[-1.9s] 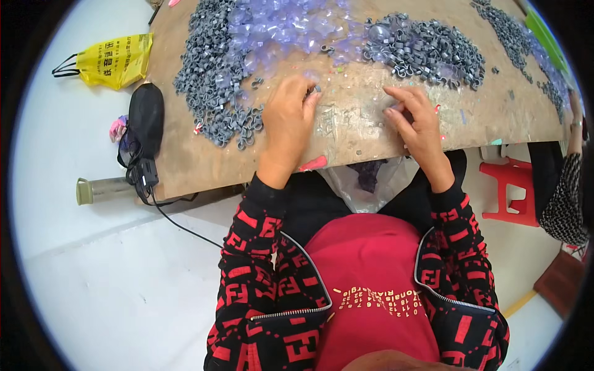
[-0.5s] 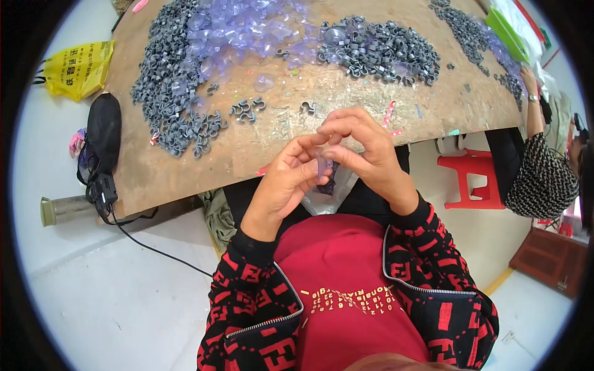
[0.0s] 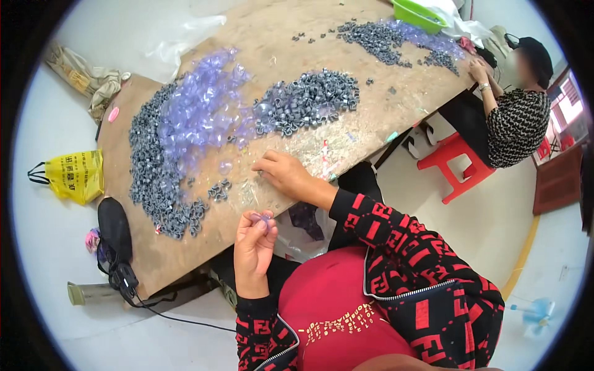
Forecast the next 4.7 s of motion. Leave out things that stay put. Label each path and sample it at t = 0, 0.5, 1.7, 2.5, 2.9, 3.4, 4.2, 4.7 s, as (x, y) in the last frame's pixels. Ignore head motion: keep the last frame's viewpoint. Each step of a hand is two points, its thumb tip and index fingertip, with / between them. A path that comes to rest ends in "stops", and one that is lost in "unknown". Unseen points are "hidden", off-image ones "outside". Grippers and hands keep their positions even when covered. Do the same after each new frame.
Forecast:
translucent purple suction cup: (264, 221) (253, 199) (272, 192) (280, 191) (282, 193) (283, 195) stops
gray plastic clip: (266, 166) (277, 159) (281, 187) (283, 185) (284, 187) (290, 179) (291, 182) (286, 188)
left hand: (261, 224)/(256, 215) (252, 203)/(249, 195) (268, 195)/(268, 189) (274, 194)/(274, 187) (280, 195)/(278, 187) (280, 196)/(280, 191) stops
right hand: (264, 175)/(256, 168) (277, 159)/(278, 151) (291, 187)/(285, 179) (294, 188)/(284, 179) (293, 187)/(286, 182) (299, 177)/(289, 172) (298, 183)/(291, 177) (293, 189)/(289, 184)

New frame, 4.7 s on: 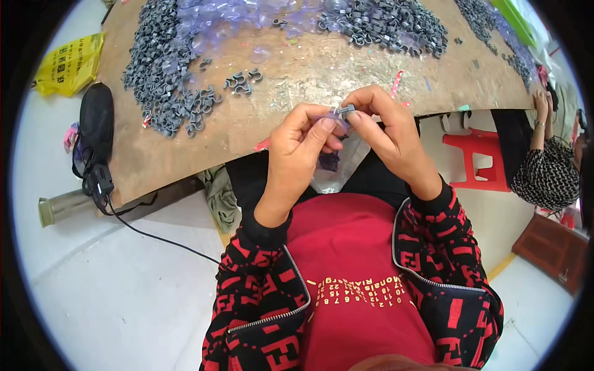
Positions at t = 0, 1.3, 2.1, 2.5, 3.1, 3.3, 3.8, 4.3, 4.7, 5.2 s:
translucent purple suction cup: (337, 121) (342, 140) (324, 104) (321, 106) (331, 110) (334, 111) (333, 105) hidden hidden hidden
gray plastic clip: (346, 110) hidden (330, 102) (330, 104) (335, 106) (339, 107) (343, 102) hidden hidden hidden
left hand: (329, 120)/(333, 115) (339, 134)/(342, 136) (322, 115)/(325, 95) (323, 113)/(323, 97) (327, 116)/(326, 104) (327, 116)/(327, 106) (328, 113)/(330, 100) (340, 164)/(339, 141) (332, 152)/(331, 136) (259, 79)/(257, 69)
right hand: (354, 116)/(349, 107) (362, 138)/(349, 127) (339, 105)/(338, 95) (340, 109)/(341, 98) (343, 111)/(342, 102) (344, 113)/(344, 104) (344, 111)/(347, 98) (351, 5)/outside (290, 30)/(281, 13) (343, 36)/(335, 17)

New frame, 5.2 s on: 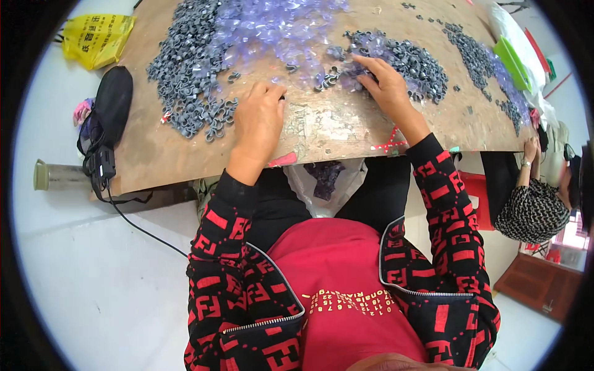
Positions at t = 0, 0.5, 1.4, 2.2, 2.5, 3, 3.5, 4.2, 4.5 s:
translucent purple suction cup: hidden hidden (310, 105) (309, 110) (326, 123) (331, 141) (321, 134) stops
left hand: (283, 102)/(283, 92) (290, 86)/(296, 73) (305, 106)/(308, 95) (301, 111)/(306, 96) (317, 126)/(322, 115) (330, 141)/(329, 138) (316, 136)/(315, 130) (321, 132)/(323, 117) (317, 132)/(321, 122)
right hand: (360, 76)/(356, 58) (349, 71)/(348, 50) (377, 88)/(373, 74) (370, 91)/(363, 81) (345, 124)/(335, 110) (359, 106)/(355, 99) (357, 82)/(353, 71) (373, 103)/(372, 91) (373, 98)/(371, 93)

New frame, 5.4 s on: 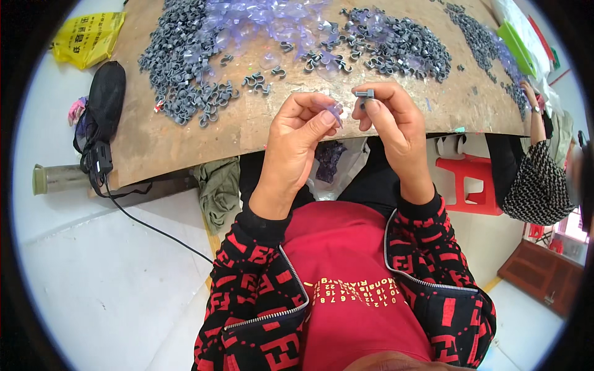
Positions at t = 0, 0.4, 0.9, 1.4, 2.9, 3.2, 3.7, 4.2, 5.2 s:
gray plastic clip: (365, 96) (353, 108) (348, 106) (362, 96) (353, 108) (350, 107) (347, 108) (350, 108) (336, 98)
left hand: (328, 113)/(328, 101) (334, 114)/(330, 100) (324, 110)/(323, 99) (328, 111)/(329, 102) (328, 115)/(328, 106) (328, 114)/(329, 106) (326, 111)/(328, 108) (333, 110)/(333, 113) (316, 103)/(322, 100)
right hand: (371, 101)/(355, 92) (359, 113)/(347, 100) (357, 114)/(350, 102) (368, 105)/(359, 96) (358, 116)/(359, 110) (352, 117)/(355, 107) (352, 113)/(354, 100) (353, 115)/(352, 104) (340, 107)/(337, 91)

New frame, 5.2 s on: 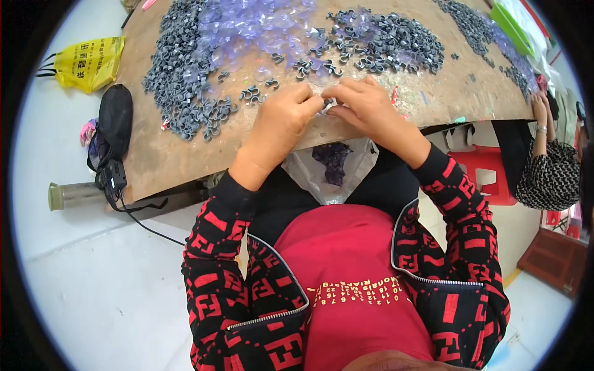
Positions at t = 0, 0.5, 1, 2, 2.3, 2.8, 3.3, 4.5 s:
translucent purple suction cup: (323, 108) (322, 110) (324, 113) hidden hidden (336, 143) hidden hidden
gray plastic clip: (329, 102) (328, 110) (331, 110) hidden hidden (343, 145) hidden hidden
translucent purple suction cup: (264, 72) (264, 72) (264, 72) (264, 72) (264, 72) (264, 72) (264, 72) (319, 84)
gray plastic clip: (333, 70) (333, 70) (333, 70) (333, 70) (333, 70) (333, 70) (333, 66) (356, 86)
left hand: (310, 109)/(315, 105) (322, 121)/(322, 102) (318, 117)/(324, 105) (324, 116)/(326, 108) (324, 110)/(327, 105) (337, 156)/(333, 138) (335, 136)/(333, 121) (322, 89)/(318, 89)
right hand: (334, 110)/(329, 95) (335, 115)/(335, 105) (336, 116)/(335, 105) (336, 112)/(340, 105) (335, 109)/(340, 102) (360, 96)/(355, 90) (343, 77)/(339, 66) (366, 91)/(361, 75)

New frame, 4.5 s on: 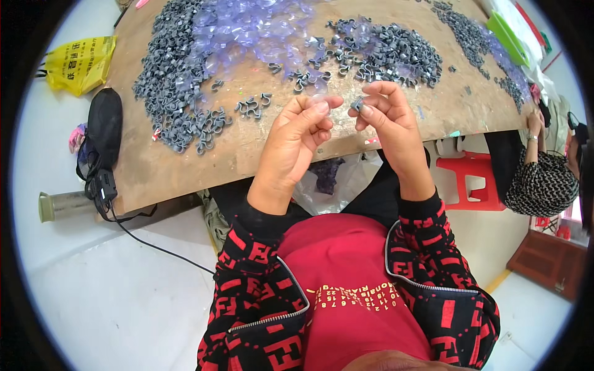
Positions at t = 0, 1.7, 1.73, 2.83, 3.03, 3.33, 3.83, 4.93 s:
translucent purple suction cup: (318, 100) (338, 119) (339, 120) (341, 122) (345, 134) (335, 133) (324, 123) (327, 136)
gray plastic clip: (357, 106) (354, 114) (354, 115) (354, 119) (353, 129) (348, 123) (341, 118) hidden
left hand: (322, 106)/(317, 105) (337, 122)/(337, 112) (336, 123)/(337, 112) (337, 127)/(338, 117) (337, 134)/(341, 126) (330, 134)/(336, 131) (318, 124)/(322, 117) (319, 132)/(326, 134)
right hand: (366, 109)/(361, 92) (357, 120)/(353, 104) (357, 120)/(353, 104) (359, 126)/(359, 108) (362, 128)/(360, 113) (353, 134)/(344, 118) (345, 127)/(342, 109) (347, 131)/(343, 122)

